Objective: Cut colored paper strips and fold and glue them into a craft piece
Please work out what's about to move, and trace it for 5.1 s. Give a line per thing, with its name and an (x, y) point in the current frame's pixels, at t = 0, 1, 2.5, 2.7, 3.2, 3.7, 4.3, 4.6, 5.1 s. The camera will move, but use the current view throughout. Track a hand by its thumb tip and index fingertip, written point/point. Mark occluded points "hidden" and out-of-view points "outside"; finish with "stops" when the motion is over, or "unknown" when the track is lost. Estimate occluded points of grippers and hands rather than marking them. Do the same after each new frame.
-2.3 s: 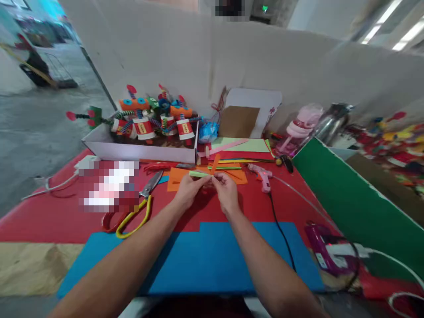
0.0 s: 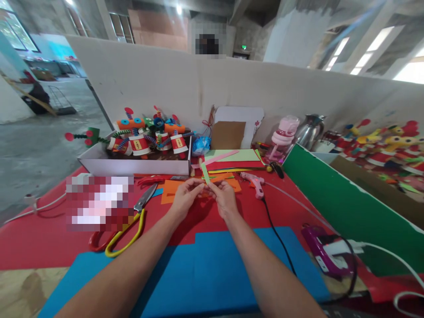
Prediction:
right hand: (208, 181)/(212, 183) (205, 183)/(209, 184) (201, 186)/(203, 182) (201, 186)/(203, 182) (203, 184)/(204, 181) (204, 182)/(207, 181) stops

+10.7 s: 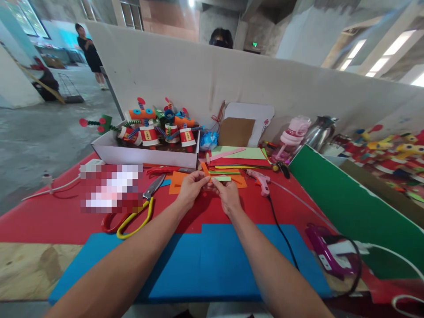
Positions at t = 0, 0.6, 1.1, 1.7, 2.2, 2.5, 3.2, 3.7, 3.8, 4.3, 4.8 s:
right hand: (212, 177)/(212, 178) (213, 177)/(215, 179) (234, 167)/(234, 172) (213, 178)/(216, 180) (212, 179)/(213, 177) (213, 177)/(212, 177) (215, 175)/(215, 175) (212, 177)/(212, 178) (210, 179)/(211, 179) (215, 177)/(216, 179) (216, 176)/(222, 177)

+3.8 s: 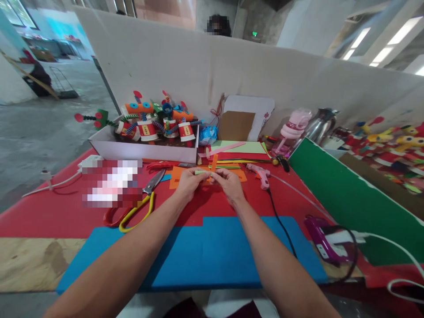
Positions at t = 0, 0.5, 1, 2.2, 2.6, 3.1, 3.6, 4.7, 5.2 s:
right hand: (210, 174)/(211, 175) (215, 173)/(216, 174) (216, 171)/(222, 173) (216, 173)/(220, 175) (213, 175)/(217, 174) (212, 174)/(212, 172) (216, 171)/(215, 170) (211, 173)/(212, 173) (211, 174)/(211, 175)

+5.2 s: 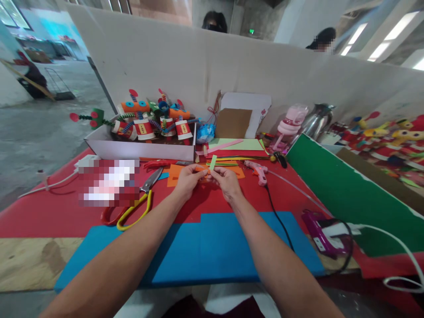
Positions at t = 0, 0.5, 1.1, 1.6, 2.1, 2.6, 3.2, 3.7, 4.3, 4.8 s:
right hand: (208, 170)/(209, 171) (206, 171)/(210, 171) (208, 170)/(212, 171) (208, 170)/(209, 170) (208, 170)/(210, 170) (207, 172)/(210, 169) (226, 161)/(227, 163) (210, 170)/(211, 169) (207, 172)/(210, 170) (206, 171)/(210, 171)

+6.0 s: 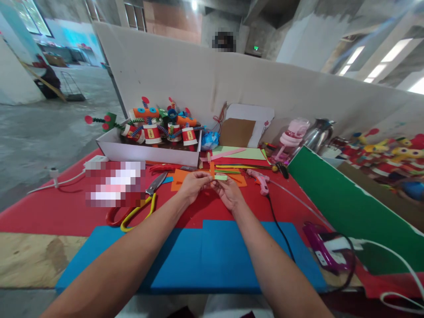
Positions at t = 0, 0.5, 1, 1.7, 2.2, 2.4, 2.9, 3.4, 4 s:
left hand: (216, 177)/(211, 178) (216, 177)/(211, 177) (217, 178)/(212, 177) (219, 177)/(218, 178) (217, 177)/(212, 179) (216, 176)/(210, 179) (210, 170)/(206, 174) (217, 175)/(214, 174) (215, 175)/(210, 176)

